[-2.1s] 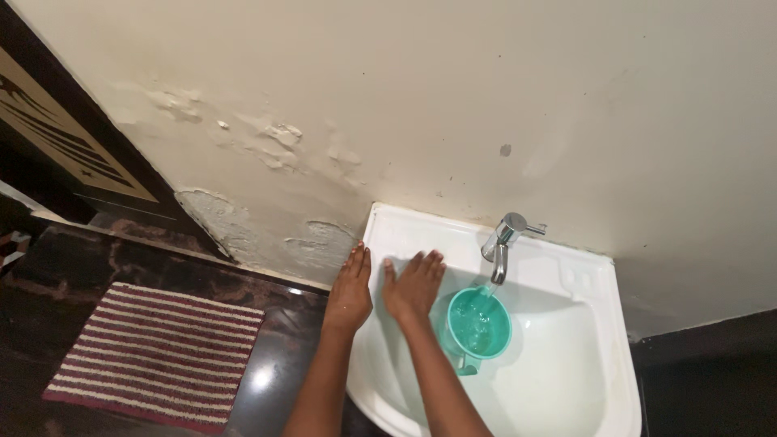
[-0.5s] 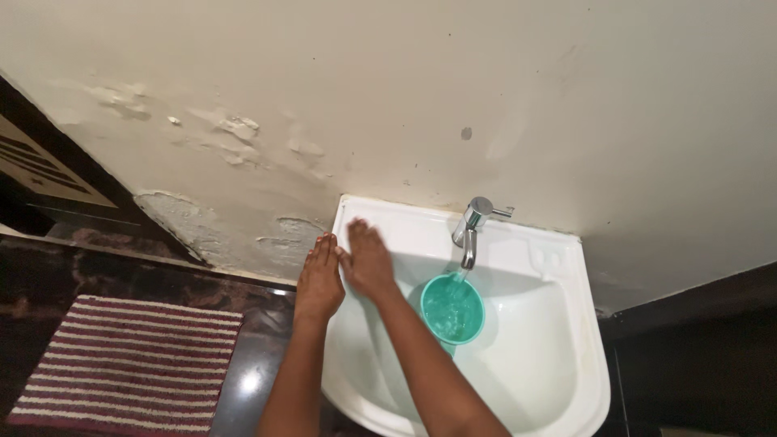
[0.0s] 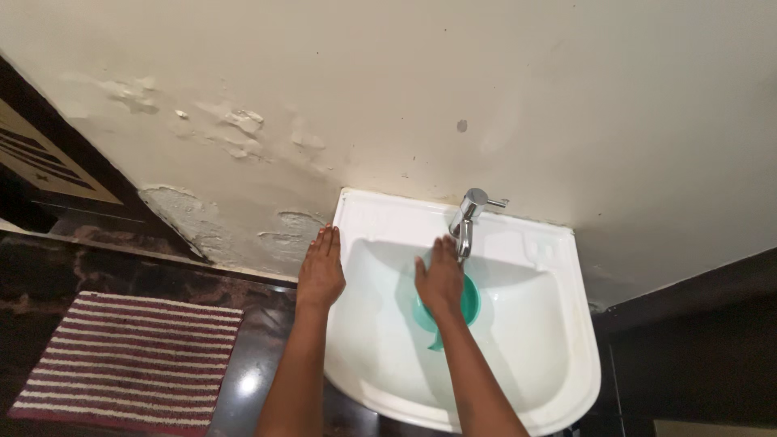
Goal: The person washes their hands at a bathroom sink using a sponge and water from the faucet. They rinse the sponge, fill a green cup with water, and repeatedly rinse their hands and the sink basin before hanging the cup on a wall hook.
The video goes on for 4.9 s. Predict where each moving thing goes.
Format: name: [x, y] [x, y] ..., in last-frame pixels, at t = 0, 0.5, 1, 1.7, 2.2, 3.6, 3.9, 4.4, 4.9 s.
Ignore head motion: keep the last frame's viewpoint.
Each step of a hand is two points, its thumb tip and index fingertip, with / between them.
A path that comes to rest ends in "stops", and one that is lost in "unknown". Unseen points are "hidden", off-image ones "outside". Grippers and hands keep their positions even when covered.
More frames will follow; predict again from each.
left hand: [331, 260]/[333, 228] [335, 276]/[333, 248] [336, 262]/[333, 236] [326, 306]/[316, 281] [366, 362]/[346, 329] [435, 344]/[414, 313] [430, 339]/[414, 314] [391, 320]/[399, 292] [378, 345]/[367, 318]
right hand: [419, 258]/[440, 239] [448, 261]/[447, 263] [341, 253]/[348, 226] [337, 327]/[327, 294] [382, 375]/[364, 352] [494, 388]/[516, 373] [427, 397]/[426, 387] [441, 417]/[439, 397] [437, 420]/[424, 392]

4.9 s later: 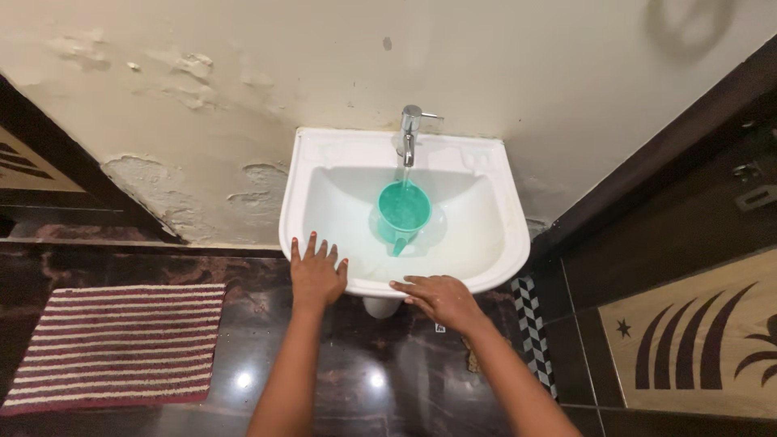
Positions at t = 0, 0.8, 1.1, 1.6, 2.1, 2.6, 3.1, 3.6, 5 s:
green plastic mug: [403, 210] [403, 210] [403, 210] [403, 210] [403, 210] [400, 206] [398, 207] [402, 206] [377, 200]
left hand: [344, 262]/[332, 245] [421, 275]/[409, 256] [406, 256]/[403, 254] [393, 208]/[395, 209] [449, 210]/[449, 204] [408, 237]/[405, 232] [405, 238]/[405, 233] [395, 234]/[401, 234] [371, 229]/[376, 231]
right hand: [399, 303]/[385, 283] [470, 243]/[504, 216] [468, 204]/[493, 178] [445, 250]/[439, 241] [451, 244]/[449, 224] [477, 234]/[483, 196] [476, 266]/[483, 241] [454, 255]/[452, 230] [399, 128]/[408, 133]

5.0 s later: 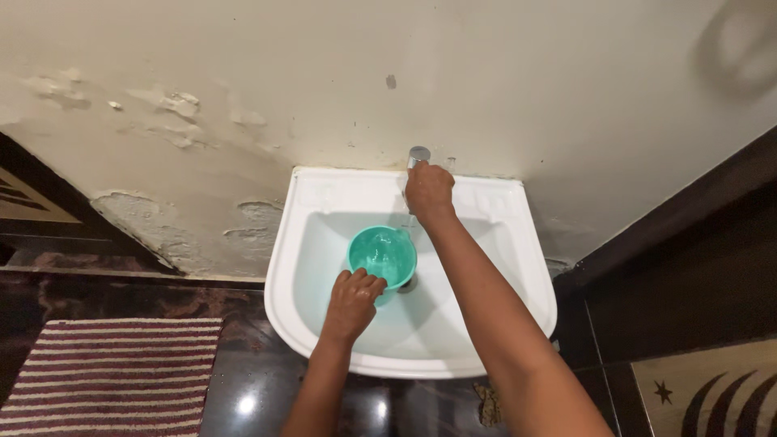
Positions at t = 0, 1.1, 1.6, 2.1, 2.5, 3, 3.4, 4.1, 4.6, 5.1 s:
green plastic mug: [382, 257] [370, 290] [290, 296] [278, 292] [286, 291] [287, 286] [289, 287] [304, 293] [279, 297] [308, 303]
left hand: [375, 289]/[380, 291] [342, 325]/[355, 327] [263, 345]/[277, 337] [254, 337]/[267, 332] [258, 335]/[271, 333] [262, 332]/[276, 327] [261, 337]/[277, 328] [268, 336]/[277, 336] [247, 337]/[256, 342] [276, 340]/[282, 344]
right hand: [411, 171]/[421, 176] [460, 332]/[468, 326] [364, 335]/[368, 327] [336, 327]/[338, 309] [426, 345]/[434, 320] [382, 354]/[383, 328] [324, 319]/[333, 293] [328, 298]/[318, 301] [317, 324]/[316, 310] [372, 339]/[374, 324]

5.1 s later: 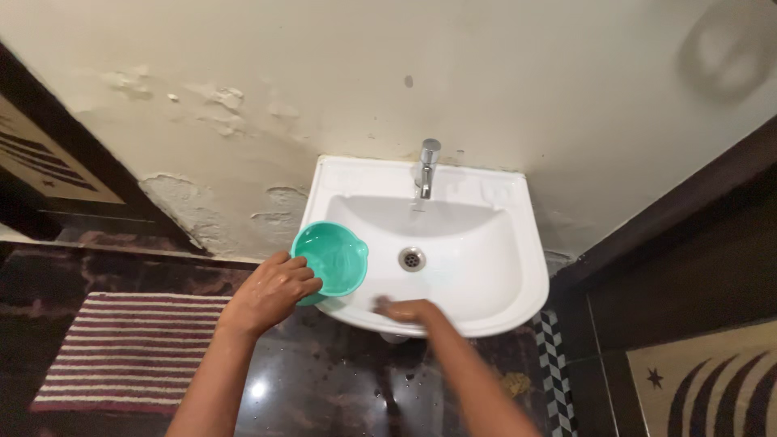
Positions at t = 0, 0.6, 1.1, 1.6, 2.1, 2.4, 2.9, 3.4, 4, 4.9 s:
green plastic mug: [329, 260] [395, 261] [426, 270] [433, 270] [488, 260] [460, 275] [372, 276] [285, 310] [249, 318] [235, 314]
left hand: [302, 288]/[307, 291] [370, 282]/[372, 288] [402, 289]/[403, 295] [405, 288]/[408, 296] [457, 279]/[462, 282] [433, 291]/[440, 298] [339, 306]/[349, 311] [258, 345]/[266, 347] [222, 357]/[235, 353] [215, 349]/[222, 350]
right hand: [381, 312]/[383, 301] [412, 314]/[415, 298] [459, 309]/[467, 312] [486, 305]/[513, 280] [499, 276]/[515, 244] [496, 278]/[502, 254] [459, 318]/[471, 313] [382, 323]/[392, 307] [313, 289]/[310, 260] [310, 279]/[305, 252]

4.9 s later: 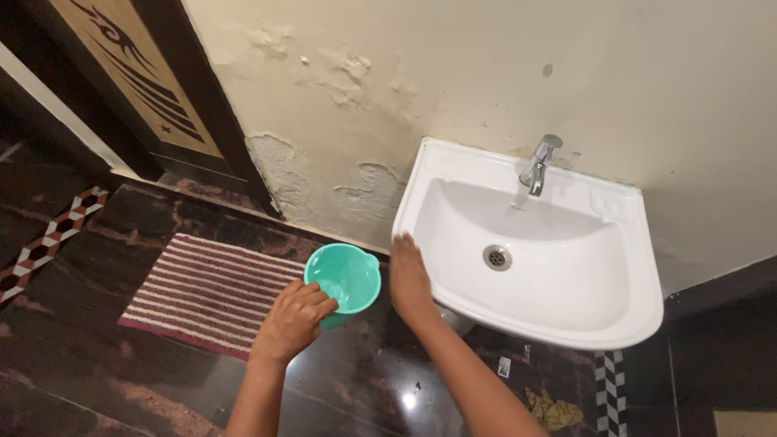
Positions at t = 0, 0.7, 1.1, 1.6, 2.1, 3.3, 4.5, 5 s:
green plastic mug: [342, 280] [346, 284] [373, 304] [441, 326] [534, 336] [521, 292] [754, 362] [749, 353]
left hand: [320, 310]/[327, 311] [326, 310]/[330, 313] [344, 323]/[351, 329] [399, 337]/[407, 346] [478, 335]/[490, 346] [471, 304]/[486, 305] [591, 330]/[583, 317] [587, 314]/[586, 311]
right hand: [400, 264]/[400, 235] [393, 255]/[392, 224] [430, 301]/[441, 289] [503, 337]/[529, 327] [562, 342]/[552, 317] [526, 314]/[542, 270] [762, 408]/[749, 393] [749, 374]/[735, 360]

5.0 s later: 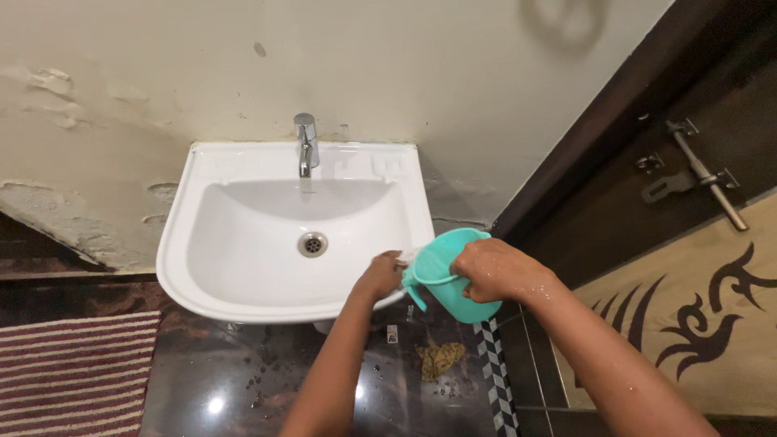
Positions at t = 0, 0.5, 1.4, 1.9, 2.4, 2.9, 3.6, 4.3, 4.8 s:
green plastic mug: [454, 274] [403, 276] [267, 257] [281, 240] [295, 231] stops
left hand: [400, 268]/[403, 265] [339, 297]/[341, 286] [202, 275]/[190, 227] [205, 267]/[193, 228] [204, 253]/[195, 215] [209, 238]/[199, 203] [207, 217]/[188, 187] [200, 206]/[190, 189] [193, 201]/[187, 188]
right hand: [476, 288]/[468, 279] [425, 282]/[408, 277] [298, 260]/[292, 258] [300, 264]/[300, 264] [317, 223]/[317, 216] [330, 216]/[322, 214] [186, 186]/[210, 167] [210, 188]/[235, 161] [202, 195]/[214, 169]

